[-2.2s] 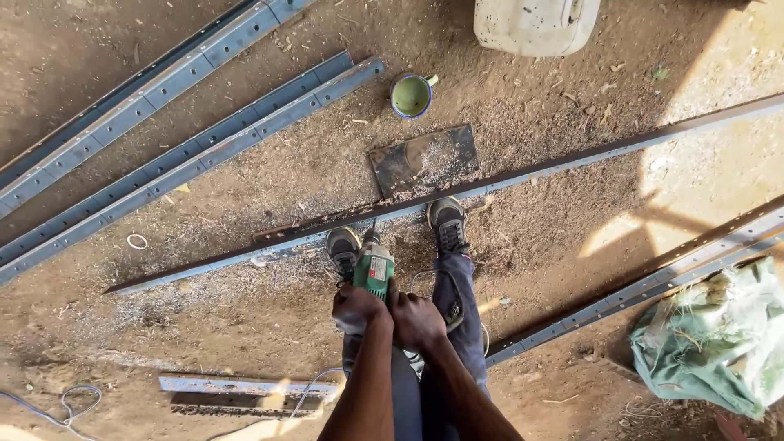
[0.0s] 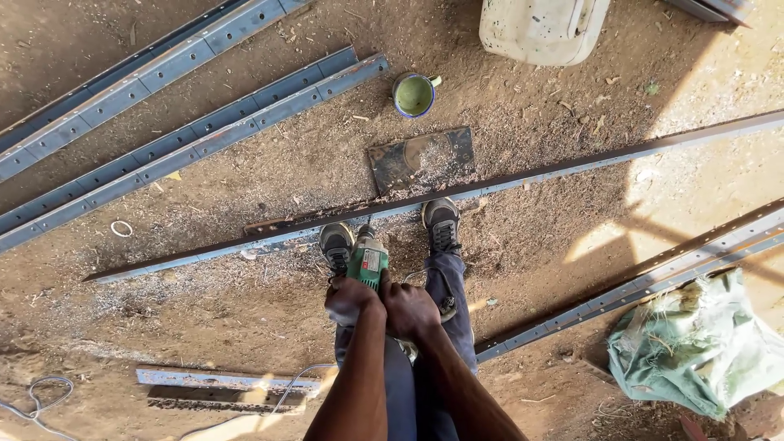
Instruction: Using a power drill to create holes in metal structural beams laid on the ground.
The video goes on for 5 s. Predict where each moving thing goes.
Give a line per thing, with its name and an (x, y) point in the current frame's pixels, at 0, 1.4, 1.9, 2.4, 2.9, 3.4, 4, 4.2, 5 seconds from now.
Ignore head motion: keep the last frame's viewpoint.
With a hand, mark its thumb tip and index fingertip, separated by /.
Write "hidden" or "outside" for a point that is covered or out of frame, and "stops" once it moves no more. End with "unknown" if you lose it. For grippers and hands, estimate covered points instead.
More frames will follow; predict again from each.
green power drill: (366, 267) (367, 267) (367, 268) (384, 293) (453, 333) (443, 326) (447, 274) stops
left hand: (340, 283)/(347, 280) (342, 285)/(347, 280) (340, 288)/(344, 284) (355, 301)/(370, 302) (430, 292)/(425, 300) (431, 294)/(438, 289) (436, 250)/(442, 245) (438, 246)/(444, 245) (440, 259)/(436, 252)
right hand: (385, 313)/(389, 272) (385, 314)/(389, 272) (388, 312)/(389, 272) (407, 347)/(405, 301) (477, 387)/(473, 322) (469, 369)/(466, 313) (475, 312)/(467, 268) (477, 307)/(470, 264) (477, 303)/(473, 264)

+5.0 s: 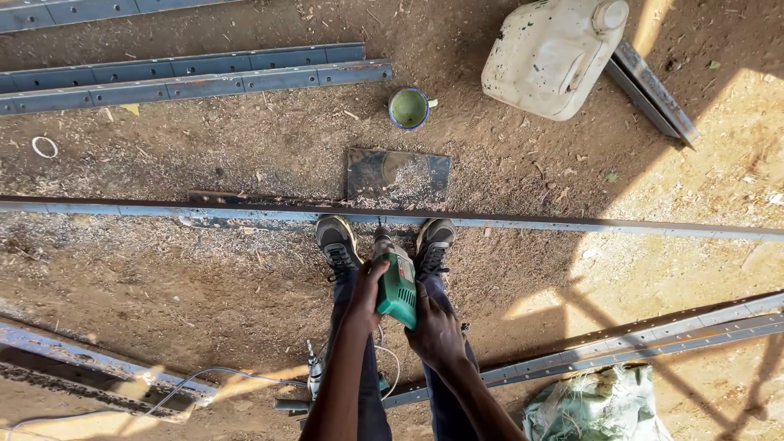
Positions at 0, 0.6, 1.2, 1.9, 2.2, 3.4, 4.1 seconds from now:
green power drill: (396, 281) (388, 276) (397, 271) (390, 267) (389, 265) (383, 260) (380, 258)
left hand: (387, 263)/(385, 259) (371, 279)/(375, 276) (382, 271)/(385, 266) (382, 285)/(384, 272) (382, 282)/(384, 272) (374, 272)/(378, 270) (369, 268)/(372, 268)
right hand: (413, 321)/(419, 279) (403, 322)/(410, 282) (405, 318)/(415, 285) (393, 322)/(406, 282) (392, 320)/(406, 273) (390, 311)/(404, 268) (383, 312)/(396, 268)

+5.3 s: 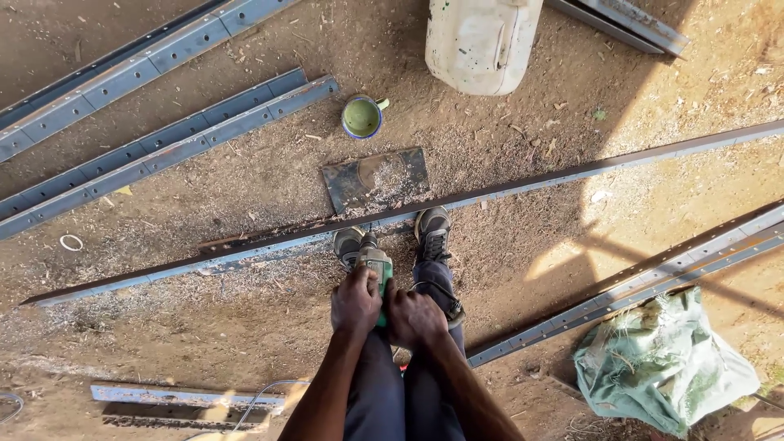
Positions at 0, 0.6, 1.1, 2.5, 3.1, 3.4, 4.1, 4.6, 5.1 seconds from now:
right hand: (391, 321)/(394, 278) (393, 325)/(394, 281) (397, 323)/(402, 280) (375, 323)/(377, 283) (394, 317)/(385, 276) (392, 323)/(392, 293) (393, 326)/(403, 281) (392, 330)/(391, 288) (396, 328)/(400, 290)

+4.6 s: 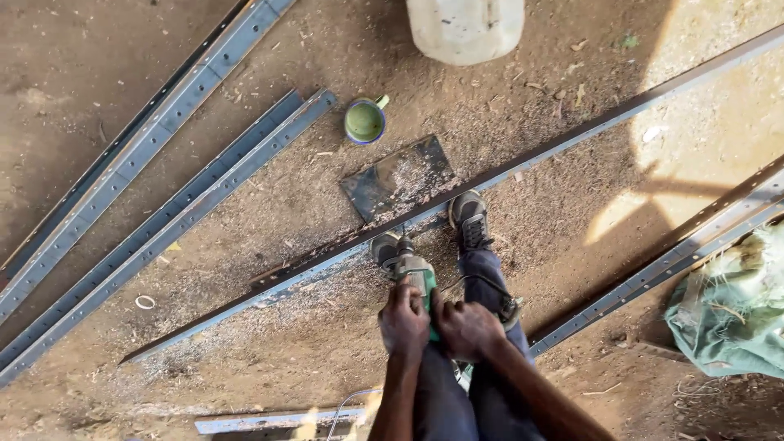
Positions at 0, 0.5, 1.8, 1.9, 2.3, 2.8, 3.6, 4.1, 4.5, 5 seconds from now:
green power drill: (418, 283) (420, 283) (420, 292) (421, 288) (428, 288) (427, 289) (428, 286) (391, 190) (394, 187) (413, 259)
left hand: (415, 294)/(418, 292) (420, 292)/(423, 287) (438, 272)/(405, 277) (447, 269)/(404, 277) (457, 270)/(411, 279) (453, 274)/(414, 279) (449, 275)/(397, 258) (410, 182)/(366, 182) (419, 178)/(364, 173) (438, 253)/(386, 245)
right hand: (445, 337)/(434, 294) (449, 335)/(443, 294) (453, 328)/(446, 280) (453, 328)/(446, 280) (455, 323)/(445, 282) (456, 321)/(446, 277) (451, 348)/(457, 292) (405, 259)/(413, 197) (404, 245)/(415, 187) (439, 321)/(439, 264)

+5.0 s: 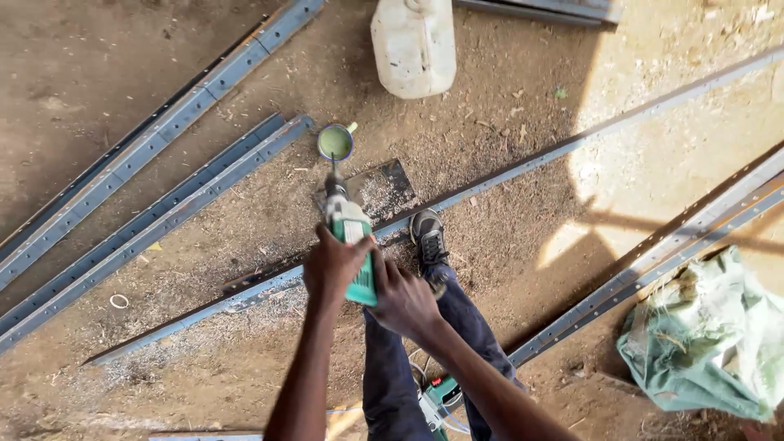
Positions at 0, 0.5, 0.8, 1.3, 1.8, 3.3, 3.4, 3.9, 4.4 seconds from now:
green power drill: (353, 245) (404, 325) (398, 301) (398, 288) (398, 284) (390, 280) stops
left hand: (372, 240)/(334, 235) (410, 306)/(402, 319) (405, 289)/(379, 288) (407, 275)/(380, 281) (409, 272)/(380, 282) (366, 304)/(375, 303) (365, 303)/(374, 302) (369, 301)/(376, 298) (368, 297)/(375, 294)
right hand: (372, 298)/(373, 250) (438, 364)/(418, 313) (423, 337)/(413, 296) (420, 324)/(414, 284) (417, 320)/(415, 283) (411, 306)/(409, 278) (409, 305)/(407, 277) (416, 305)/(409, 269) (425, 303)/(415, 267)

